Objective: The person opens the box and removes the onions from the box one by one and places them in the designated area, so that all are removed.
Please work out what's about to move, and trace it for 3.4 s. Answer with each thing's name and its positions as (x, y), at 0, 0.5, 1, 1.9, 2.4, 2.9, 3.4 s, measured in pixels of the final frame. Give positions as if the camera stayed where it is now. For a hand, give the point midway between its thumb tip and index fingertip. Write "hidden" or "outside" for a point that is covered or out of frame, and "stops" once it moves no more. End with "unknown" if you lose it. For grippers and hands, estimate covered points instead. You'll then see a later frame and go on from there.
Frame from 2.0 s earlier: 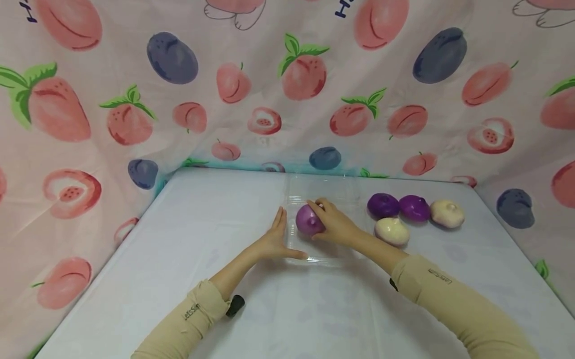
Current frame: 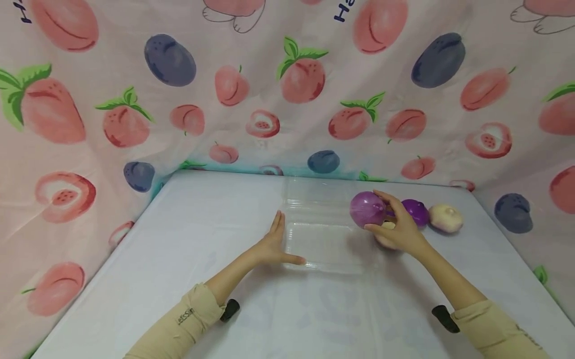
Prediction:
light purple onion: (367, 209) (389, 205) (409, 212) (423, 224) (423, 231) (424, 238) (425, 238)
right hand: (372, 208) (394, 203) (412, 211) (427, 222) (426, 228) (426, 235) (425, 234)

